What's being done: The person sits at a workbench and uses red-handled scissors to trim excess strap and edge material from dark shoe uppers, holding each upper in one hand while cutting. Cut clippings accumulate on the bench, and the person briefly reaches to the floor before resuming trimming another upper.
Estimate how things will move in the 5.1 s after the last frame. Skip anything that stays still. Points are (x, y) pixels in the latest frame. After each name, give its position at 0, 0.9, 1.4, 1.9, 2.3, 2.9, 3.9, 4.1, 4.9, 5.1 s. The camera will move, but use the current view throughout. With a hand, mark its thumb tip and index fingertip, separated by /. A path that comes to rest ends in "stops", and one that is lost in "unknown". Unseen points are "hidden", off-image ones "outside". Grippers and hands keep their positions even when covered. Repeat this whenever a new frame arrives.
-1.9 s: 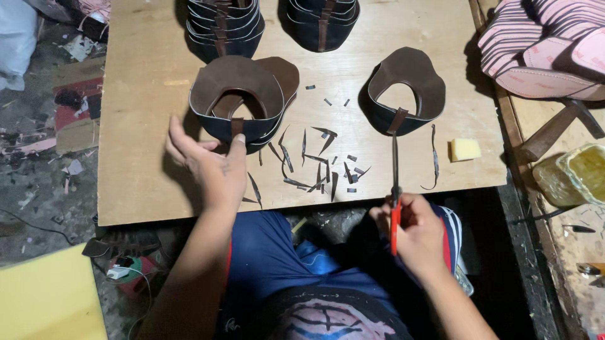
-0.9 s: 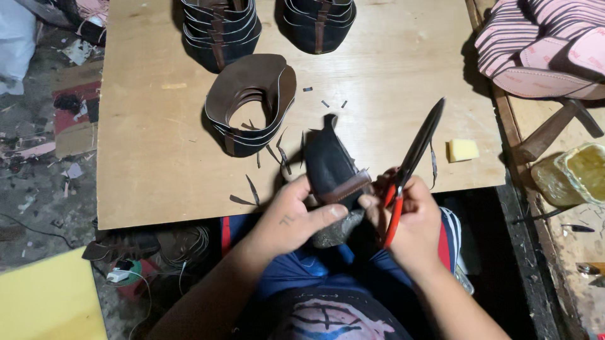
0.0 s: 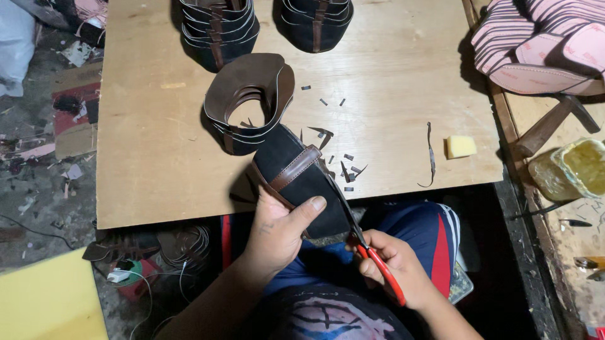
red-handled scissors: (357, 232) (358, 238) (353, 235) (360, 235) (411, 195) (368, 228) (356, 235) (356, 235) (357, 238) (357, 229)
black shoe upper with brown lining and strap: (299, 181) (305, 179) (303, 178) (306, 178) (324, 178) (304, 182) (314, 200) (314, 205) (317, 202) (319, 201)
left hand: (320, 202)/(305, 159) (322, 210)/(310, 163) (320, 211)/(312, 168) (310, 207)/(311, 163) (331, 215)/(340, 187) (316, 199)/(315, 167) (325, 207)/(317, 177) (324, 207)/(319, 177) (334, 224)/(329, 184) (338, 222)/(331, 182)
right hand: (360, 264)/(351, 251) (364, 269)/(351, 260) (367, 263)/(348, 264) (360, 259)/(354, 254) (365, 223)/(383, 197) (361, 261)/(364, 233) (351, 263)/(351, 249) (355, 263)/(350, 253) (353, 265)/(352, 252) (355, 255)/(352, 247)

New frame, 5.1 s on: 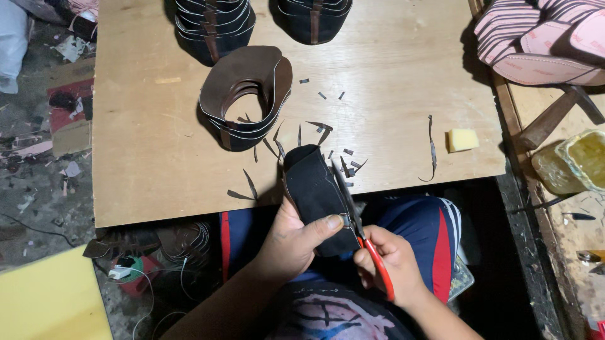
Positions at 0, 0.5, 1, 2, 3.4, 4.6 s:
red-handled scissors: (357, 225) (363, 236) (371, 226) (383, 215) (397, 202) (399, 205)
black shoe upper with brown lining and strap: (318, 198) (305, 184) (311, 177) (285, 60) (248, 72) outside
short stack of black shoe uppers: (243, 116) (243, 116) (243, 116) (243, 116) (259, 93) outside
left hand: (337, 219)/(330, 178) (329, 207)/(318, 164) (329, 204)/(324, 162) (245, 110)/(241, 81) (270, 143)/(266, 125) (321, 29)/(319, 4)
right hand: (355, 251)/(352, 243) (353, 266)/(352, 234) (364, 250)/(364, 238) (374, 233)/(371, 228) (389, 217)/(401, 205) (387, 220)/(402, 206)

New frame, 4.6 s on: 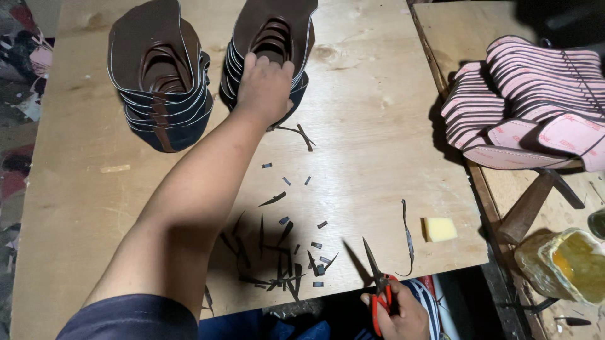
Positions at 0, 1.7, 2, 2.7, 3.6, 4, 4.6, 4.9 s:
red-handled scissors: (380, 281) hidden hidden hidden (358, 313) (354, 311) (368, 316) (344, 329)
short stack of black shoe uppers: (270, 59) hidden hidden hidden (230, 93) stops
tall stack of black shoe uppers: (141, 324) (141, 324) (145, 326) (126, 339) (161, 227) (180, 236) (145, 290) (145, 290)
black shoe upper with brown lining and strap: hidden hidden hidden hidden (159, 201) (182, 201) (227, 242) outside
left hand: (288, 101)/(284, 78) outside/(134, 314) (167, 313)/(162, 300) (138, 320)/(133, 310) (194, 277)/(188, 260) (222, 234)/(209, 225) (197, 262)/(208, 253) outside
right hand: (368, 300)/(383, 283) (397, 275)/(402, 270) unknown

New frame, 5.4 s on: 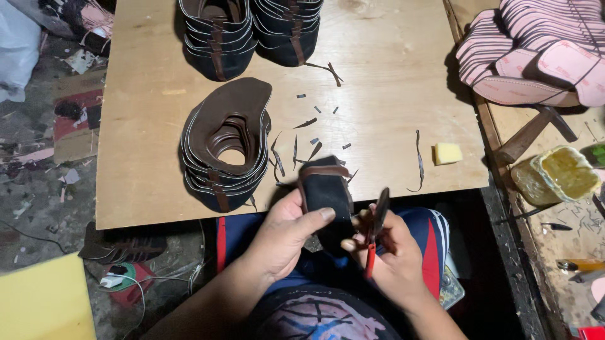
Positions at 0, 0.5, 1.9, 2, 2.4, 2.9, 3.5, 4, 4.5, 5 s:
red-handled scissors: (374, 234) (352, 239) (348, 251) (346, 245) (350, 242) (350, 242) (351, 244) (360, 230) (353, 240) (387, 218)
black shoe upper with brown lining and strap: (327, 200) (302, 185) (301, 183) (303, 186) (309, 191) (310, 196) (314, 201) (316, 201) (312, 196) (334, 191)
left hand: (326, 213)/(332, 192) (319, 212)/(320, 178) (304, 205)/(303, 162) (304, 205)/(303, 165) (316, 209)/(313, 174) (312, 205)/(316, 178) (318, 215)/(325, 197) (321, 218)/(327, 187) (317, 210)/(318, 180) (341, 238)/(348, 210)
right hand: (356, 245)/(369, 216) (353, 273)/(344, 257) (362, 275)/(341, 274) (357, 275)/(340, 271) (354, 268)/(342, 262) (350, 270)/(341, 258) (347, 268)/(344, 259) (358, 251)/(348, 250) (348, 267)/(347, 256) (362, 247)/(372, 227)

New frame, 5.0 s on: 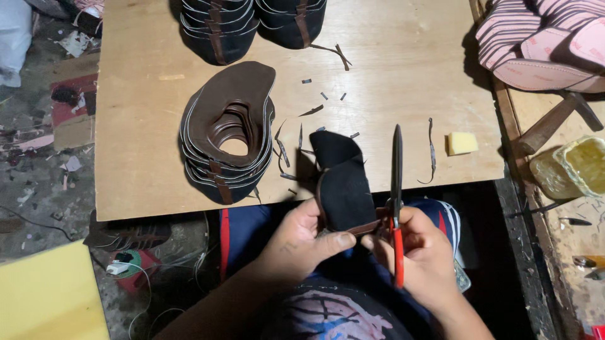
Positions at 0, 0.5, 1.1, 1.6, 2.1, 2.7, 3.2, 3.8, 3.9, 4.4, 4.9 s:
red-handled scissors: (396, 212) (356, 139) (369, 211) (375, 217) (354, 239) (352, 241) (352, 239) (350, 238) (352, 238) (351, 241) (354, 244)
black shoe upper with brown lining and strap: (342, 187) (366, 84) stops
black shoe upper with brown lining and strap: (231, 113) (231, 109) (327, 239) (317, 193) (306, 196) (301, 179) (301, 181) (308, 191) (308, 194) (305, 185) (311, 197)
left hand: (349, 235)/(356, 205) (260, 149)/(257, 145) (329, 224)/(341, 210) (319, 206)/(326, 187) (318, 216)/(313, 172) (309, 198)/(305, 161) (316, 204)/(318, 169) (320, 217)/(328, 183) (322, 218)/(328, 186) (305, 194)/(307, 161) (315, 203)/(317, 169)
right hand: (370, 243)/(380, 221) (355, 165)/(364, 146) (363, 238)/(366, 215) (357, 239)/(365, 213) (360, 269)/(345, 256) (359, 270)/(343, 261) (364, 268)/(342, 262) (374, 263)/(344, 264) (368, 263)/(343, 262) (357, 272)/(343, 261) (354, 274)/(346, 260)

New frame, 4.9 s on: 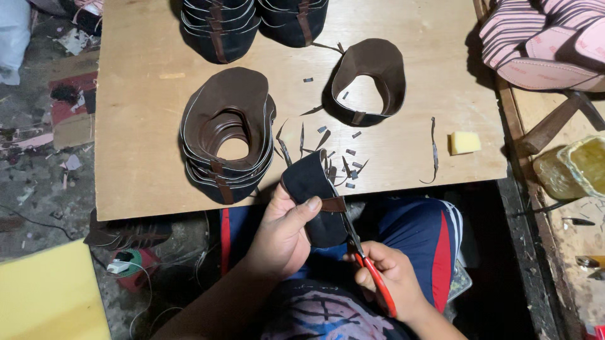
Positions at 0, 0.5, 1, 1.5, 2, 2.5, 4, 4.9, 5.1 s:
red-handled scissors: (356, 244) (367, 227) (362, 233) (422, 165) (363, 101) (364, 191) (354, 240) stops
black shoe upper with brown lining and strap: (315, 198) (319, 195) (314, 195) (395, 135) (368, 65) (370, 72) stops
black shoe upper with brown lining and strap: (227, 115) (227, 115) (227, 115) (227, 115) (226, 115) (201, 92) (311, 200) (303, 175) (304, 175)
left hand: (318, 203)/(320, 169) (317, 202)/(317, 168) (318, 201)/(318, 167) (324, 201)/(313, 176) (267, 153)/(262, 149) (232, 133)/(233, 118) (322, 221)/(323, 174) (317, 199)/(314, 165) (319, 199)/(319, 167)
right hand: (357, 274)/(348, 260) (363, 256)/(355, 246) (359, 263)/(358, 252) (414, 185)/(437, 162) (360, 125)/(372, 100) (350, 213)/(355, 190) (362, 273)/(348, 257) (361, 267)/(348, 257) (367, 267)/(347, 259)

